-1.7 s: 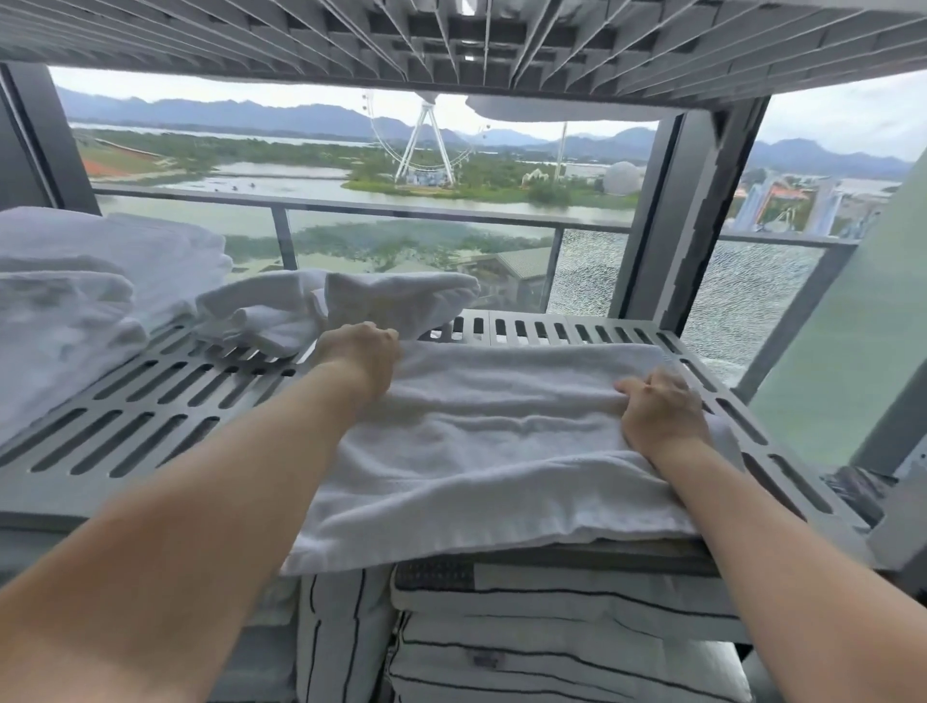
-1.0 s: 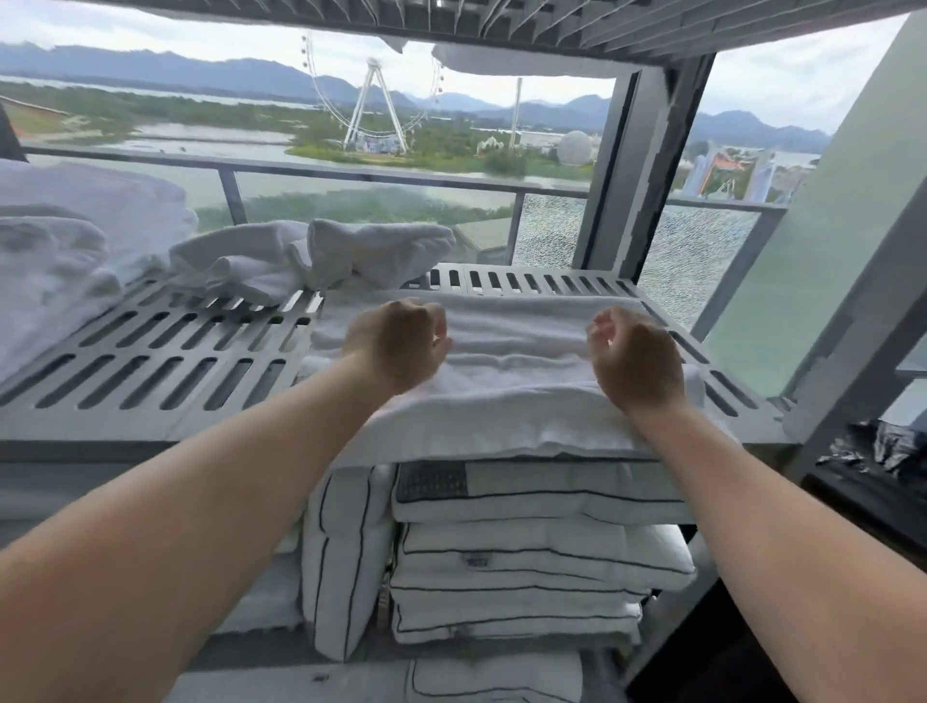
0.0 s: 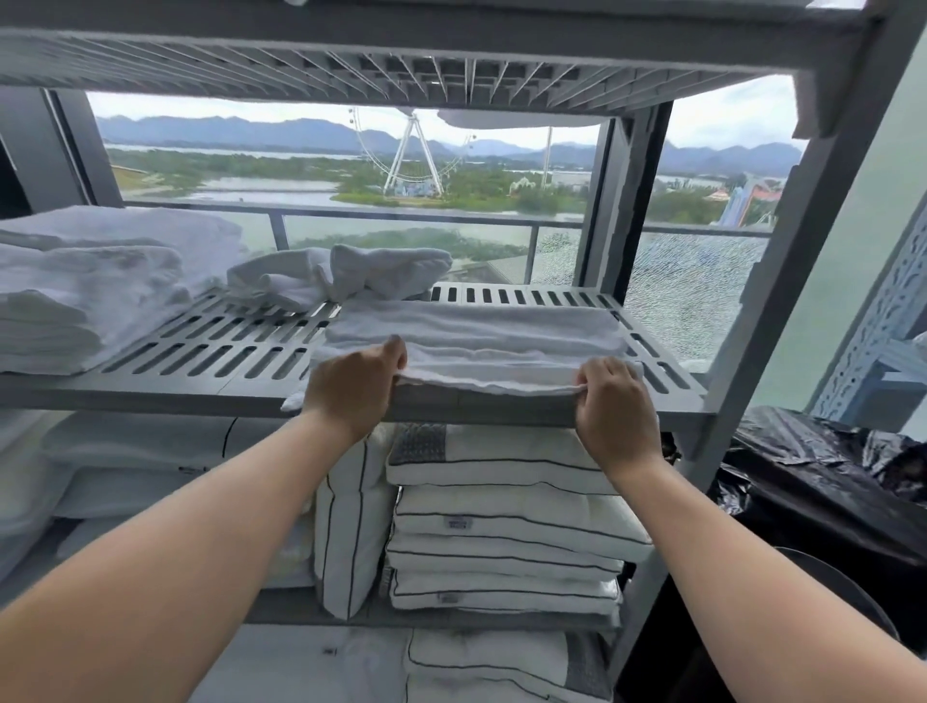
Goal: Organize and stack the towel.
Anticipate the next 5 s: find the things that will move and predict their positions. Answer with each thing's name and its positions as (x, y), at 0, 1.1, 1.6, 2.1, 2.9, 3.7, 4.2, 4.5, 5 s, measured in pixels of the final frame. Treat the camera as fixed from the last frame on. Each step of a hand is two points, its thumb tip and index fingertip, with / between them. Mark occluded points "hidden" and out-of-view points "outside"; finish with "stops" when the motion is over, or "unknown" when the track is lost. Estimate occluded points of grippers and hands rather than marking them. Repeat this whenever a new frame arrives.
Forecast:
white towel: (475, 351) (481, 340) (458, 336) (453, 331) (470, 323) (392, 323) (407, 309) (412, 314) (400, 332)
left hand: (383, 368)/(392, 361) (417, 303)/(424, 303) (530, 318)/(531, 314) (530, 323)/(536, 308) (491, 320)/(470, 308) (333, 262)/(369, 286) (356, 256)/(369, 260) (394, 299)/(390, 297) (373, 316)/(356, 304)
right hand: (595, 389)/(588, 388) (552, 307)/(548, 309) (562, 314)/(602, 321) (572, 308)/(578, 317) (548, 257)/(542, 261) (372, 284)/(378, 289) (342, 314)/(342, 319) (350, 333)/(345, 332) (404, 334)/(439, 335)

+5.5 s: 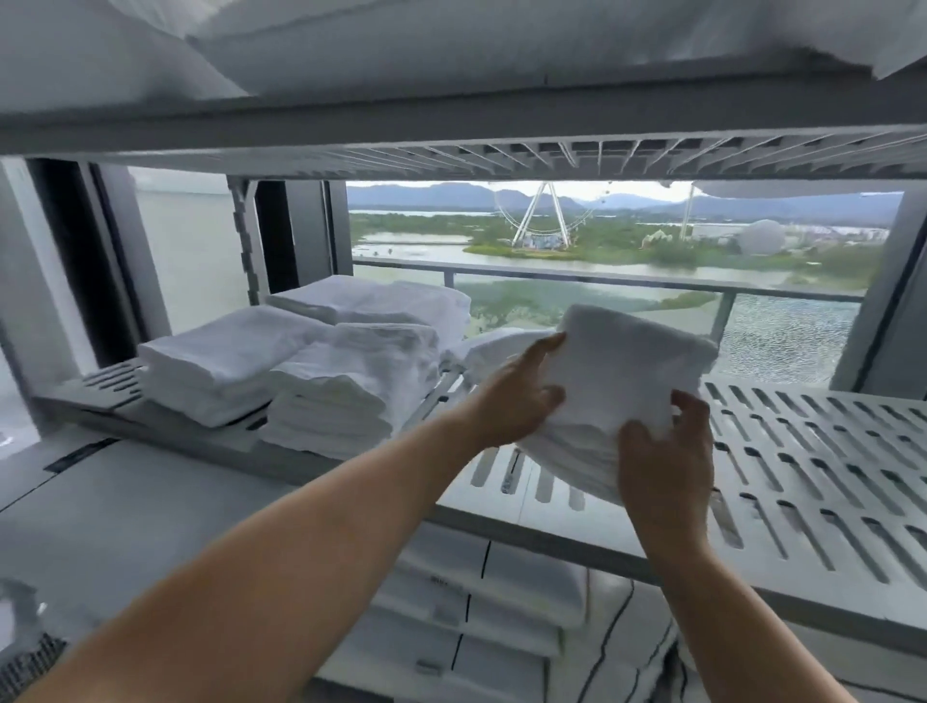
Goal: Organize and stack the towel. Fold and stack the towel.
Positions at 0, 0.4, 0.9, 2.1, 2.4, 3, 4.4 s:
white towel: (616, 394) (482, 323) (426, 280) (392, 246) (385, 256) (294, 269) (313, 256)
left hand: (558, 390)/(559, 334) (426, 326)/(429, 273) (380, 281)/(382, 235) (356, 250)/(364, 212) (350, 246)/(364, 217) (260, 259)/(280, 234) (273, 238)/(284, 220)
right hand: (640, 430)/(666, 396) (490, 354)/(519, 326) (442, 306)/(465, 280) (409, 253)/(421, 231) (401, 251)/(411, 233) (307, 259)/(315, 242) (332, 261)/(340, 243)

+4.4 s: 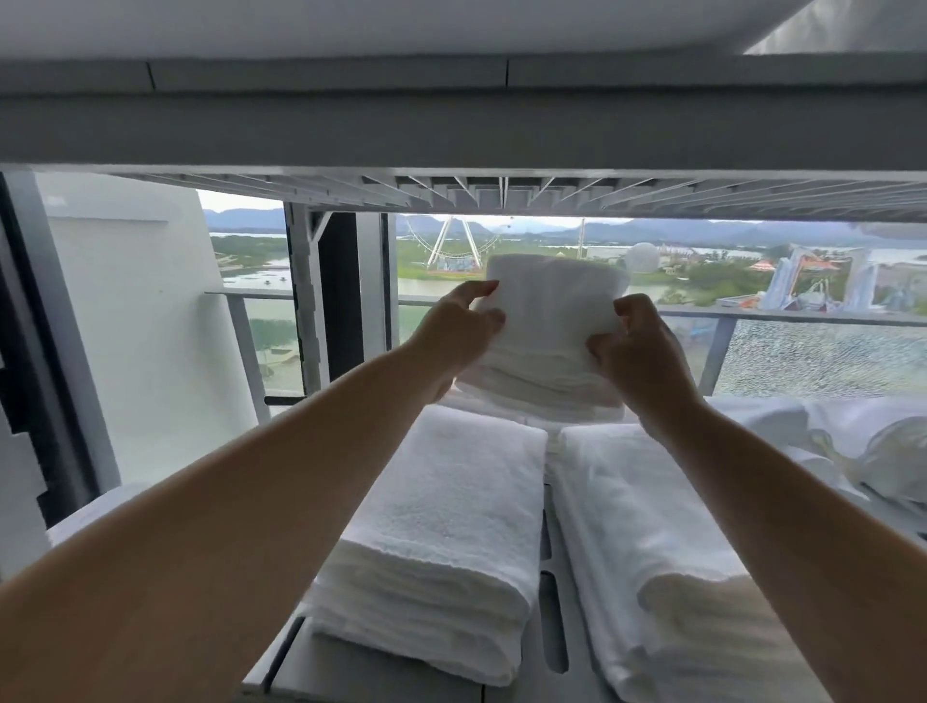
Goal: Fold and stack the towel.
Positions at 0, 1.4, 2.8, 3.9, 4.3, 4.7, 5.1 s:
white towel: (547, 333) (598, 364) (578, 361) stops
white towel: (876, 446) (876, 446) (858, 434) (815, 449) outside outside outside
left hand: (498, 310)/(498, 279) (585, 346)/(579, 346) (918, 429)/(895, 416) outside outside outside outside
right hand: (600, 343)/(602, 315) (677, 407)/(683, 375) outside outside outside outside outside

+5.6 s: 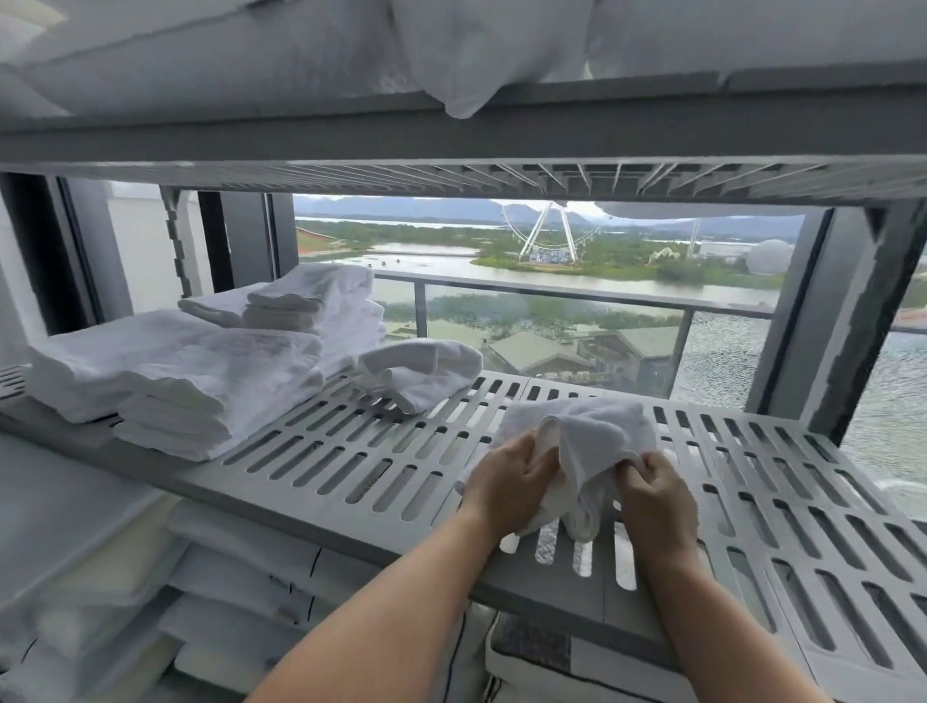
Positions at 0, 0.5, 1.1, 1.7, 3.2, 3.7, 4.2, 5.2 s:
white towel: (577, 452) (578, 455) (596, 475) (574, 473) (547, 519) (573, 534) (524, 486) (541, 463)
left hand: (555, 441)/(549, 436) (540, 458)/(537, 466) (533, 435)/(547, 441) (459, 403)/(475, 392) (509, 478)/(508, 483) (522, 487)/(531, 468) (500, 425)/(513, 427) (597, 467)/(588, 447)
right hand: (625, 464)/(623, 478) (629, 494)/(609, 462) (707, 452)/(665, 456) (739, 501)/(798, 454) (628, 419)/(615, 432) (658, 468)/(664, 445) (586, 432)/(556, 401) (655, 458)/(675, 489)

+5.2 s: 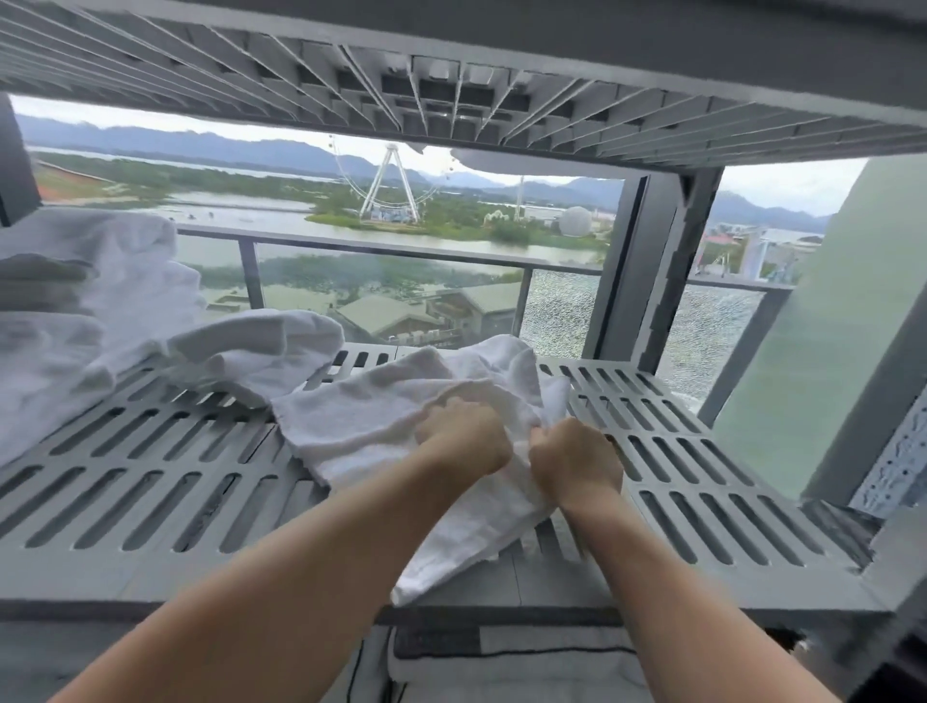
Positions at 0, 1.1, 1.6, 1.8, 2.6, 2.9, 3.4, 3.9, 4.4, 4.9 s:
white towel: (427, 442) (458, 465) (466, 481) (467, 490) (468, 490) (467, 490) (477, 496) (487, 504) (500, 522) (489, 499)
left hand: (486, 437)/(473, 416) (441, 490)/(447, 464) (564, 505)/(565, 500) (556, 507)/(558, 510) (659, 490)/(653, 495) (685, 519)/(680, 522) (724, 540)/(711, 533) (656, 526)/(639, 528) (655, 603)/(634, 589) (412, 469)/(398, 435)
right hand: (539, 419)/(556, 443) (645, 480)/(643, 465) (649, 533)/(641, 539) (660, 544)/(645, 558) (715, 528)/(699, 487) (711, 534)/(693, 488) (732, 517)/(695, 506) (726, 527)/(695, 518) (729, 526)/(702, 534) (578, 468)/(564, 463)

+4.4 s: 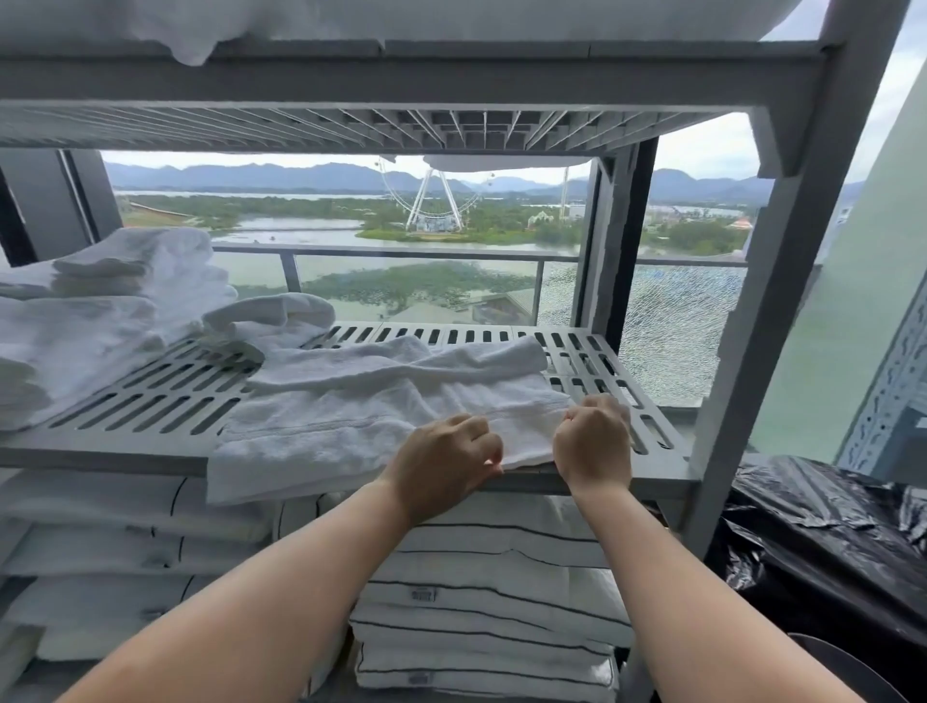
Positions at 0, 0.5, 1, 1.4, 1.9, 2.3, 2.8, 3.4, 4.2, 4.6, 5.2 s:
white towel: (398, 413) (407, 409) (410, 425) (410, 414) (407, 405) (397, 379) (388, 409) (382, 418) (396, 422) (378, 418) (374, 421)
left hand: (499, 463)/(489, 456) (352, 388)/(344, 366) (372, 360)/(364, 347) (370, 337)/(369, 326) (361, 314)/(358, 311) (327, 305)/(325, 300) (295, 415)/(314, 398) (280, 408)/(286, 398) (377, 407)/(380, 380) (381, 417)/(400, 384) (418, 463)/(431, 408)
right hand: (583, 423)/(569, 433) (471, 384)/(465, 383) (451, 349)/(448, 348) (473, 343)/(472, 341) (478, 340)/(478, 336) (481, 334)/(483, 319) (476, 429)/(473, 414) (462, 442)/(474, 439) (420, 408)/(458, 386) (432, 409)/(440, 423) (514, 453)/(501, 482)

